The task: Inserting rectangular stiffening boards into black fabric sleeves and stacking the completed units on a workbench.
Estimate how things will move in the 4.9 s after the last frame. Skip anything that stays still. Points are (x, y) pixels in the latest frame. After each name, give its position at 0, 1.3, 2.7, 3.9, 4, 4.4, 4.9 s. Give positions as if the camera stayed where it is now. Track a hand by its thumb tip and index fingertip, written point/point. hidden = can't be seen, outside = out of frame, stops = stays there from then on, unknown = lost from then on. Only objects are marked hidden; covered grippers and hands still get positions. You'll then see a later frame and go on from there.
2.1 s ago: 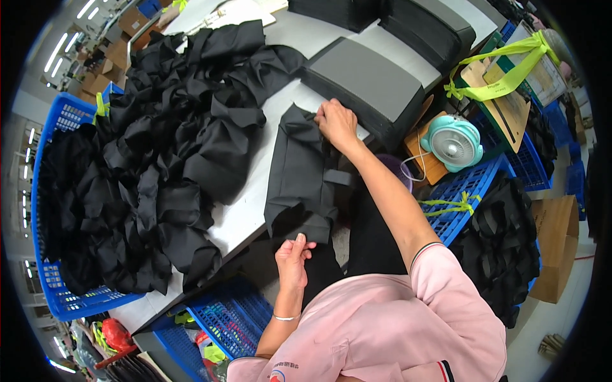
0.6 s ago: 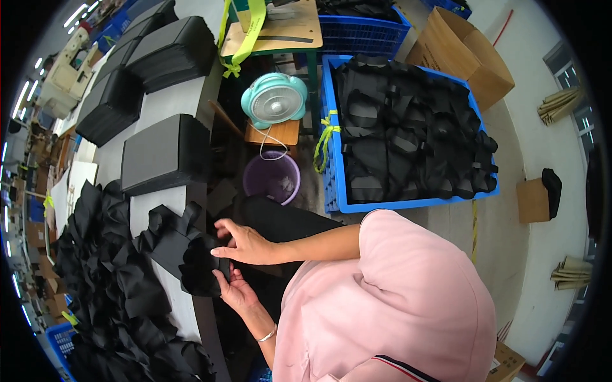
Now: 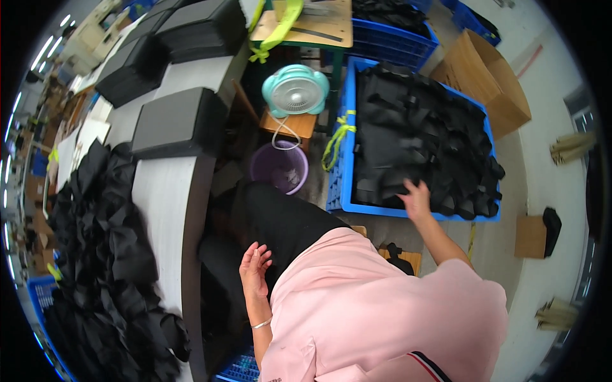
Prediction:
black fabric sleeve with strap: (131, 252) (131, 252) (225, 225) (213, 191) (212, 189) (218, 199) (208, 213)
left hand: (257, 250)/(257, 244) (132, 270)/(127, 259) (267, 259)/(259, 248) (250, 246)/(227, 242) (224, 249)/(217, 246) (225, 244)/(213, 242) (173, 241)/(173, 234)
right hand: (406, 180)/(409, 172) outside (186, 249)/(171, 245) (194, 222)/(190, 220) (184, 219)/(182, 217) (195, 216)/(188, 211) (182, 239)/(176, 238)

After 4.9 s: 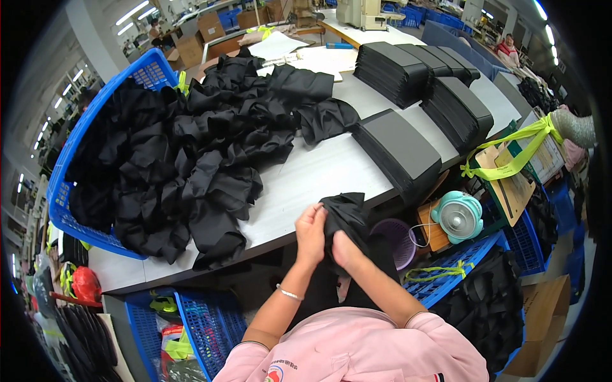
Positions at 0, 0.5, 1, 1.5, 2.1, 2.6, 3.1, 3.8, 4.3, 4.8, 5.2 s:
black fabric sleeve with strap: (344, 218) (330, 238) (330, 271) (352, 286) (307, 269) (328, 262) (314, 244) (322, 177) (325, 165) (329, 166) (324, 175)
left hand: (324, 210)/(330, 206) (299, 201)/(301, 204) (319, 240)/(321, 246) (323, 270)/(343, 276) (332, 239)/(335, 223) (319, 224)/(321, 210) (331, 253)/(335, 233) (312, 225)/(315, 215) (314, 189)/(302, 184) (321, 186)/(311, 182) (300, 192)/(299, 191)
right hand: (328, 215)/(319, 207) (363, 256)/(370, 243) (340, 251)/(337, 254) (330, 261)/(330, 269) (343, 250)/(341, 244) (354, 208)/(346, 215) (351, 222)/(357, 201) (354, 142)/(352, 135) (331, 192)/(330, 188) (339, 189)/(343, 191) (353, 185)/(356, 187)

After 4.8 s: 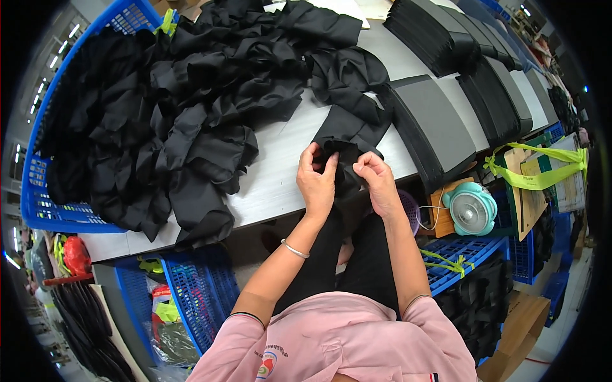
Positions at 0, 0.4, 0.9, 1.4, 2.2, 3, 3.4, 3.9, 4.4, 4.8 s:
black fabric sleeve with strap: (349, 138) (342, 152) (329, 151) (334, 152) (331, 175) (331, 175) (331, 175) (331, 175) (395, 200) (391, 203)
gray rectangular stiffening board: (435, 121) (435, 121) (435, 121) (435, 121) (435, 116) (330, 229) (322, 233) (357, 243) hidden hidden
left hand: (332, 156)/(320, 149) (306, 166)/(305, 164) (312, 179)/(305, 174) (319, 176)/(323, 157) (356, 236)/(353, 215) (329, 264)/(357, 214) (337, 248)/(349, 233) (322, 211)/(321, 195) (360, 252)/(388, 242) (343, 259)/(331, 225)
right hand: (355, 166)/(359, 170) (371, 162)/(375, 165) (343, 182)/(352, 177) (410, 154)/(422, 147) (433, 144)/(433, 135) (360, 280)/(360, 272) (357, 271)/(374, 255) (371, 267)/(375, 247) (350, 231)/(354, 228) (380, 212)/(374, 196)

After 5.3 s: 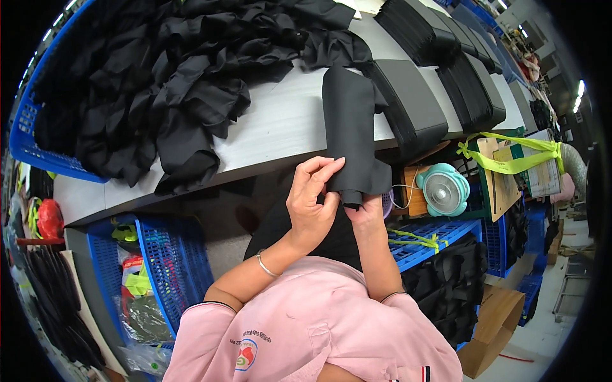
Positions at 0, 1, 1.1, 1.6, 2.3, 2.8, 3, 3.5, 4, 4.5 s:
black fabric sleeve with strap: (351, 134) (349, 136) (349, 136) (355, 123) (330, 118) (317, 111) (317, 111) (323, 113) (317, 110) (309, 107)
left hand: (326, 190)/(341, 161) (328, 199)/(344, 170) (328, 199)/(344, 169) (297, 175)/(299, 156) (312, 184)/(316, 190) (299, 170)/(302, 173) (286, 161)/(289, 166) (284, 160)/(274, 154) (351, 158)/(351, 156) (339, 148)/(338, 148)
right hand: (368, 166)/(353, 154) (359, 165)/(349, 160) (359, 165)/(349, 160) (332, 159)/(339, 148) (309, 168)/(310, 162) (298, 156)/(302, 151) (299, 158)/(302, 153) (296, 164)/(301, 167) (290, 165)/(293, 146) (296, 164)/(293, 145)

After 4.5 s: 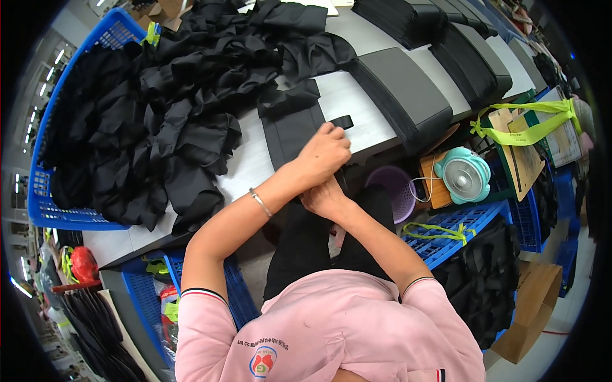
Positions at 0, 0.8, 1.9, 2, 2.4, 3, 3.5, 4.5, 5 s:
black fabric sleeve with strap: (294, 129) (294, 155) (318, 237) (334, 235) (413, 259) (470, 266) (453, 282) hidden hidden
black fabric sleeve with strap: (193, 196) (193, 196) (193, 196) (193, 196) (193, 196) (193, 196) (193, 196) (253, 199) (357, 199)
left hand: (338, 161)/(337, 161) (320, 144)/(321, 121) (278, 216)/(287, 203) (277, 217)/(289, 201) (360, 269)/(366, 268) (344, 248)/(347, 246) (332, 229)/(334, 224) (302, 243)/(301, 240) (380, 278)/(386, 268)
right hand: (300, 183)/(293, 165) (306, 210)/(296, 198) (339, 242)/(329, 238) (351, 231)/(342, 221) (428, 246)/(426, 239) (432, 270)/(456, 267) (430, 273)/(446, 272) (291, 238)/(288, 233) (346, 219)/(344, 213)

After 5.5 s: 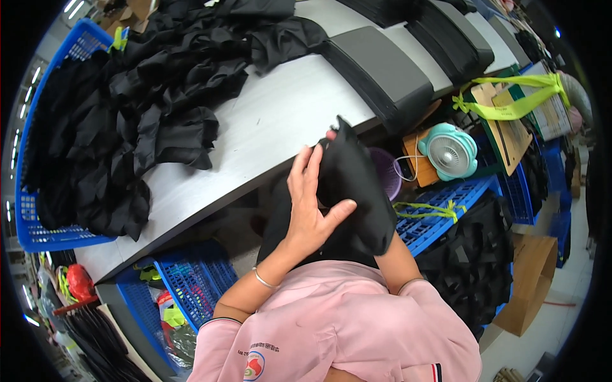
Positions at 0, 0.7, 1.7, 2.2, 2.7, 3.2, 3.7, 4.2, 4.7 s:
black fabric sleeve with strap: (356, 186) (295, 163) (326, 230) (342, 236) (288, 210) (278, 230) (286, 221) (276, 217) (271, 200)
left hand: (353, 202)/(318, 151) (263, 125)/(266, 129) (300, 201)/(314, 200) (334, 257)/(344, 250) (309, 239)/(314, 226) (298, 221)/(294, 211) (303, 218)/(304, 205) (305, 221)/(310, 203) (264, 213)/(266, 196)
right hand: (337, 186)/(335, 177) (291, 213)/(289, 189) (332, 179)/(322, 188) (287, 210)/(288, 219) (301, 222)/(296, 221) (307, 194)/(308, 193) (337, 166)/(329, 173) (314, 200)/(312, 179) (335, 221)/(339, 219)

